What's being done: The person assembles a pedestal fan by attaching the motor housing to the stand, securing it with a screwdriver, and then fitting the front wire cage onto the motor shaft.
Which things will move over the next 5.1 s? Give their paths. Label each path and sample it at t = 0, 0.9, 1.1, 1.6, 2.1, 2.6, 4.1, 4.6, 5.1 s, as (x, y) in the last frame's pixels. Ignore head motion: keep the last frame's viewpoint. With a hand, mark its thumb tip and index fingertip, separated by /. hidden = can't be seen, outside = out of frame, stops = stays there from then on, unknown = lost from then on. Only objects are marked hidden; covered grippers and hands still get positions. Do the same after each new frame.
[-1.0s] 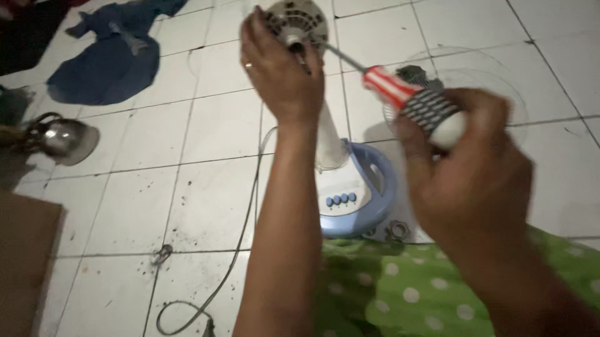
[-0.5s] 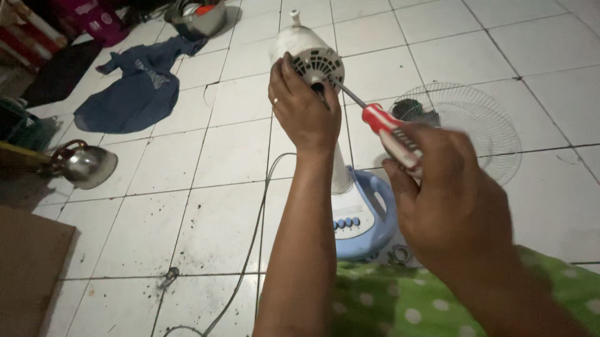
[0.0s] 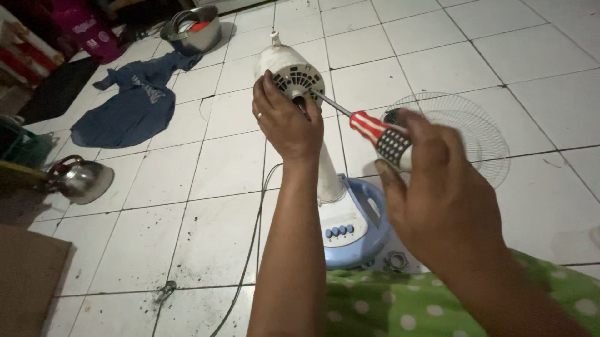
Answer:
screwdriver with American flag handle: (367, 126) (368, 148) (371, 145) (368, 147) (368, 165) (363, 169) (367, 157) (373, 151) (380, 143)
white pedestal fan with blue base: (327, 174) (321, 162) (322, 160) (324, 154) (321, 149) (317, 150) (315, 146) (311, 148) (308, 146)
left hand: (308, 96)/(267, 72) (301, 104)/(258, 71) (307, 96)/(267, 59) (308, 92)/(273, 65) (309, 109)/(261, 53) (310, 98)/(272, 51) (307, 98)/(268, 47) stops
right hand: (378, 160)/(415, 122) (382, 192)/(391, 148) (379, 188)/(390, 145) (376, 190)/(387, 153) (378, 203)/(391, 173) (373, 198)/(381, 182) (375, 172)/(387, 165) (392, 169)/(411, 157) (409, 170)/(425, 149)

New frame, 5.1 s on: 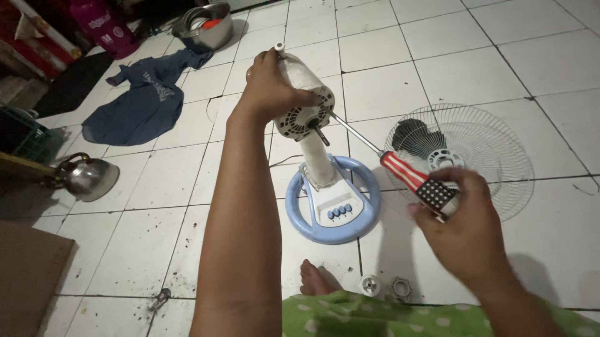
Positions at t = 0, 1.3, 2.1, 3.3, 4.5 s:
screwdriver with American flag handle: (392, 163) (382, 173) (377, 183) (391, 174) (386, 172)
right hand: (422, 195)/(442, 172) (400, 203)/(415, 186) (393, 209)/(418, 187) (418, 191)/(401, 185) (406, 215)/(412, 187)

